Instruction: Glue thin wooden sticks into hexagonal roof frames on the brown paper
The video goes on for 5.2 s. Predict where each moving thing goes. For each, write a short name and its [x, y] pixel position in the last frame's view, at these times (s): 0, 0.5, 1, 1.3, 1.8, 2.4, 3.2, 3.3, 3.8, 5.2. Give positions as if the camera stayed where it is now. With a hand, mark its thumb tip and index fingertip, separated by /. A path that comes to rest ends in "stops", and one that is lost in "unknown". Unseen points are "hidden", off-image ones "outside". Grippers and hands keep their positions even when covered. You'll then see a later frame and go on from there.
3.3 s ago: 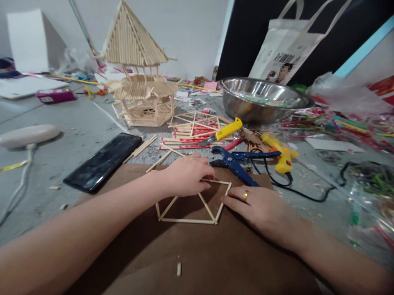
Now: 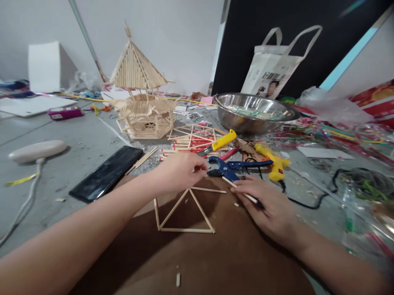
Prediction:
partial hexagonal wooden stick frame: [187, 208] [185, 207] [184, 206] [184, 206] [184, 207] [186, 218] [233, 236] [217, 242] [191, 194] [201, 223]
short thin wooden stick: [240, 189] [223, 181] [222, 180] [226, 178] [231, 174] [235, 180] [219, 196] [219, 197] [229, 185] [233, 178]
left hand: [204, 172]/[205, 175] [178, 184]/[179, 187] [179, 184]/[178, 186] [182, 183]/[179, 184] [182, 185]/[180, 186] [199, 197]/[189, 202] [207, 243]/[204, 247] [207, 234]/[198, 247] [203, 177]/[195, 180] [205, 196]/[202, 195]
right hand: [243, 197]/[235, 191] [227, 196]/[219, 194] [228, 194]/[220, 195] [231, 193]/[224, 191] [234, 195]/[231, 188] [242, 195]/[237, 189] [231, 211]/[216, 207] [232, 212]/[217, 209] [229, 197]/[230, 192] [231, 193]/[229, 184]

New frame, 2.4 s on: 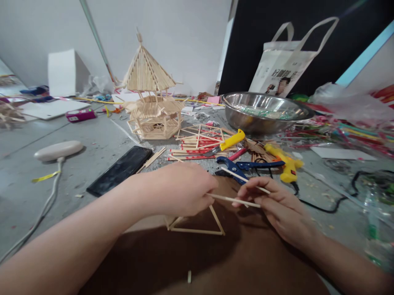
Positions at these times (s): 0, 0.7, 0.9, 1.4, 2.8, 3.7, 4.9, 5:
partial hexagonal wooden stick frame: [198, 216] [248, 236] [232, 240] [201, 194] [213, 222] [216, 232] [222, 204] [222, 204]
short thin wooden stick: [246, 180] [229, 197] [229, 197] [239, 185] [243, 179] [244, 209] [204, 172] [202, 171]
blue cutting pliers: [235, 169] [235, 169] [235, 169] [235, 169] [235, 169] [235, 169] [261, 146] [275, 140]
left hand: [210, 197]/[200, 201] [221, 241]/[217, 246] [221, 233]/[211, 245] [213, 177]/[204, 180] [216, 196]/[212, 195] [227, 212]/[227, 210] [206, 183]/[201, 188] [203, 180]/[199, 187]
right hand: [253, 196]/[248, 190] [242, 212]/[226, 208] [242, 213]/[227, 209] [240, 198]/[240, 193] [241, 194]/[239, 185] [250, 212]/[237, 213] [277, 161]/[274, 154] [278, 157]/[280, 156]

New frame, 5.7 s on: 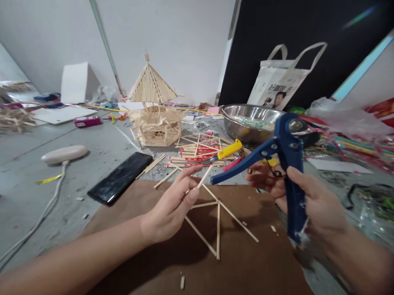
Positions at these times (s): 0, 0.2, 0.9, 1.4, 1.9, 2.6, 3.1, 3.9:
short thin wooden stick: [201, 183] [214, 201] [223, 218] [209, 195] [207, 194] [211, 198] [213, 200] [209, 203]
blue cutting pliers: [284, 152] [276, 157] [281, 169] [304, 168] [239, 194] [238, 195] [238, 197] [237, 198]
left hand: [196, 193]/[201, 201] [205, 209]/[211, 217] [209, 223]/[214, 230] [201, 201]/[200, 213] [199, 198]/[198, 206] [202, 201]/[200, 210] [205, 204]/[202, 213] [206, 207]/[203, 215]
right hand: [286, 167]/[267, 169] [278, 176]/[263, 173] [274, 200]/[257, 180] [267, 185]/[264, 173] [240, 208]/[236, 189] [240, 210]/[236, 187] [242, 214]/[235, 192] [243, 213]/[236, 193]

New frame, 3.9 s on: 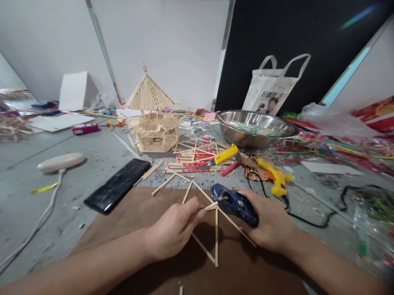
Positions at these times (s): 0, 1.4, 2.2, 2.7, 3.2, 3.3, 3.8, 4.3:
short thin wooden stick: [206, 208] [205, 206] [207, 207] [210, 211] [209, 210] [209, 210] [209, 205] [202, 197]
blue cutting pliers: [234, 202] [231, 200] [232, 201] [234, 206] [234, 206] [234, 206] [235, 190] [234, 195]
left hand: [203, 212]/[201, 221] [203, 210]/[199, 220] [206, 209]/[205, 217] [207, 210]/[201, 224] [207, 211]/[202, 224] [206, 211]/[203, 223] [207, 205]/[205, 217] [202, 200]/[200, 209]
right hand: [240, 217]/[233, 198] [235, 211]/[234, 199] [240, 215]/[233, 193] [241, 218]/[233, 194] [240, 218]/[233, 199] [239, 218]/[233, 199] [243, 204]/[240, 186] [240, 207]/[236, 184]

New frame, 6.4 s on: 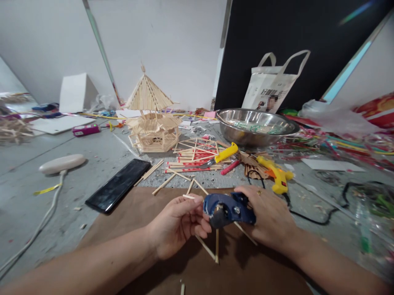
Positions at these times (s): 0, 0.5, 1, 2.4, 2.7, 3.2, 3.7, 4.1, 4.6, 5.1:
short thin wooden stick: [195, 198] [207, 206] [206, 209] [208, 198] [214, 203] [251, 244] [245, 249] [245, 251] [243, 252] [241, 248]
blue cutting pliers: [230, 208] [234, 205] [234, 204] [242, 175] [240, 175] [241, 180] [245, 181] [250, 185] stops
left hand: [201, 198]/[209, 207] [204, 206]/[199, 220] [207, 214]/[196, 230] [209, 206]/[210, 216] [213, 208]/[206, 218] [244, 250]/[231, 258] [244, 254]/[229, 251] [244, 257]/[229, 254] [242, 260]/[227, 252] [240, 255]/[227, 252]
right hand: [243, 212]/[236, 193] [239, 214]/[235, 194] [241, 216]/[235, 199] [245, 187]/[250, 182] [240, 187]/[252, 172] [240, 188]/[250, 173] [239, 191]/[247, 172] [250, 221]/[257, 219] [250, 239]/[256, 240] [250, 232]/[256, 238]

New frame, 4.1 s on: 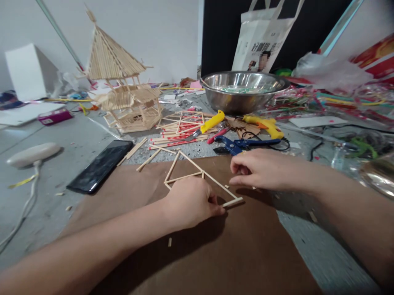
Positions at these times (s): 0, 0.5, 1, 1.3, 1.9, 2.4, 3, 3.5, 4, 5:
short thin wooden stick: [227, 205] [225, 206] [223, 203] [223, 204] [222, 204] [216, 209] [213, 208] [213, 205] [220, 203] [223, 200]
left hand: [225, 209]/[213, 210] [224, 212]/[212, 209] [222, 208]/[211, 208] [222, 208]/[210, 209] [222, 209]/[210, 208] [214, 204]/[212, 208] [209, 200]/[216, 201] [207, 201]/[215, 204] [213, 201]/[217, 204] [219, 201]/[212, 206]
right hand: [232, 179]/[239, 177] [232, 194]/[238, 195] [232, 189]/[239, 193] [230, 189]/[237, 192] [235, 200]/[238, 193] [232, 194]/[238, 190] [228, 196]/[230, 202] [228, 195]/[229, 200] [240, 188]/[235, 188] [233, 187]/[236, 190]

